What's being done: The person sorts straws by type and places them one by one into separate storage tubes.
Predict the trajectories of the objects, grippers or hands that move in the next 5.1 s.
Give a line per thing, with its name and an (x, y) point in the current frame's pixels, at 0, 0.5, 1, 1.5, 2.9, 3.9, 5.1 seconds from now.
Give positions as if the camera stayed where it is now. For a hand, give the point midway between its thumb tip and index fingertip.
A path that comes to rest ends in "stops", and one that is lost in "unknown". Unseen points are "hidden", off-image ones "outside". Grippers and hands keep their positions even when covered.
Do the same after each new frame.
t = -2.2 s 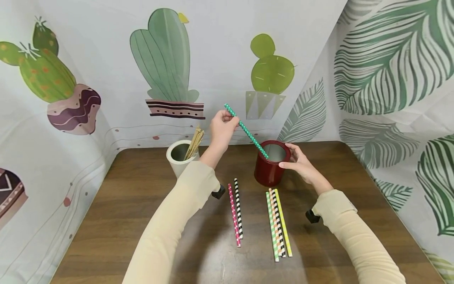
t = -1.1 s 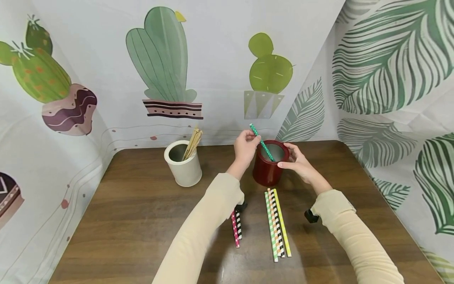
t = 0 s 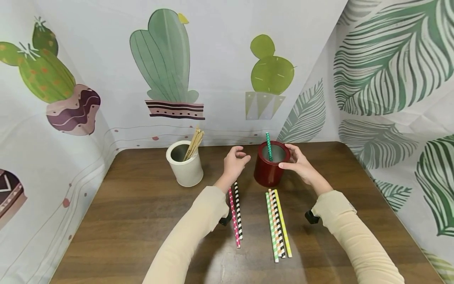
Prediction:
pink polka-dot straw: (234, 216) (234, 216) (234, 216) (234, 217) (226, 209) (236, 173) (248, 131)
left hand: (248, 152) (240, 164) (232, 180) (232, 192) (229, 187) (233, 152) (237, 116)

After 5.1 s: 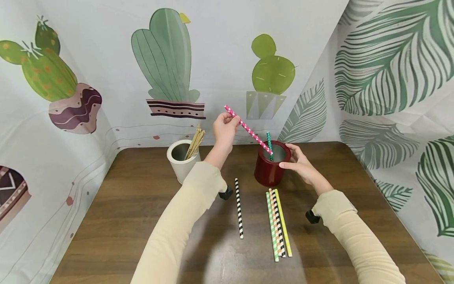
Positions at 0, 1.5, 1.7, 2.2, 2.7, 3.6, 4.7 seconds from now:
pink polka-dot straw: (249, 130) (263, 148) (264, 149) (270, 146) stops
left hand: (238, 115) (263, 144) (264, 146) (254, 149) (245, 161) (240, 183) (239, 187)

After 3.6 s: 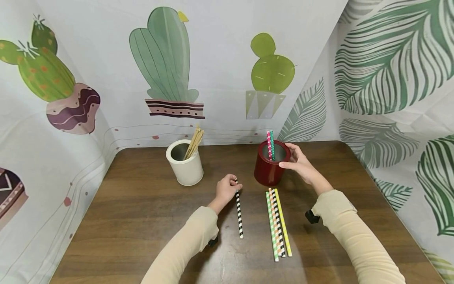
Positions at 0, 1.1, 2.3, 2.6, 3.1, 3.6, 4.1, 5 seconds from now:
black-and-white striped straw: (238, 208) (236, 208) (239, 185) (241, 168) (244, 147) (247, 132) (259, 139) (262, 146)
left hand: (240, 183) (238, 187) (237, 161) (235, 147) (230, 127) (232, 115) (246, 121) (260, 138)

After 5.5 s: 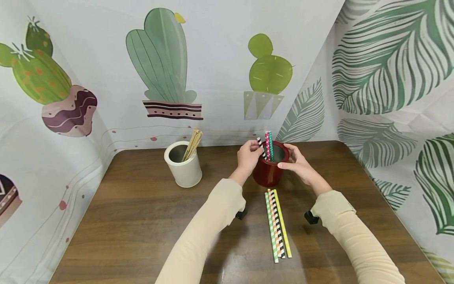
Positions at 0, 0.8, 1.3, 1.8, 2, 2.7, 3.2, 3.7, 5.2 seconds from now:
light green striped straw: (270, 227) (270, 227) (270, 227) (270, 227) (270, 227) (271, 227) (268, 226) (263, 221) (253, 195)
left hand: (262, 145) (254, 156) (256, 174) (263, 190) (265, 193) (270, 200) (266, 199) (264, 198) (248, 175)

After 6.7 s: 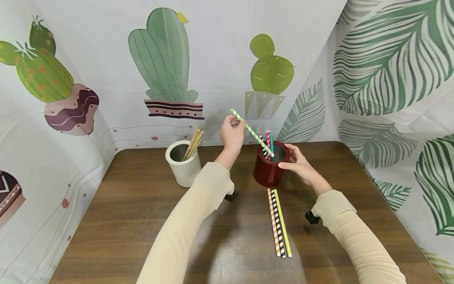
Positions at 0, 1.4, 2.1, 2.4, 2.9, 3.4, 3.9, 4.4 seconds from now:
light green striped straw: (253, 133) (263, 148) stops
left hand: (243, 119) (263, 146) (258, 153) (258, 165) (262, 182) (268, 194) (273, 200) (269, 198)

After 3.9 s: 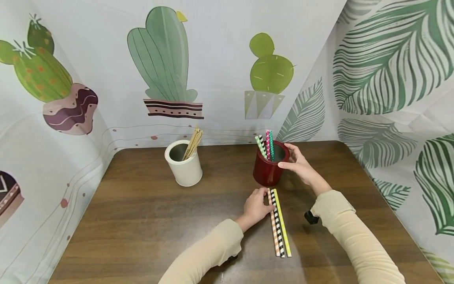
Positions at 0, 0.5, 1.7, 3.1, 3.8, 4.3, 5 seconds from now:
orange striped straw: (273, 222) (268, 219) (259, 217) (258, 163) (244, 136) (249, 140) (256, 145)
left hand: (273, 200) (268, 198) (268, 196) (250, 142) (231, 122) (237, 128) (252, 135)

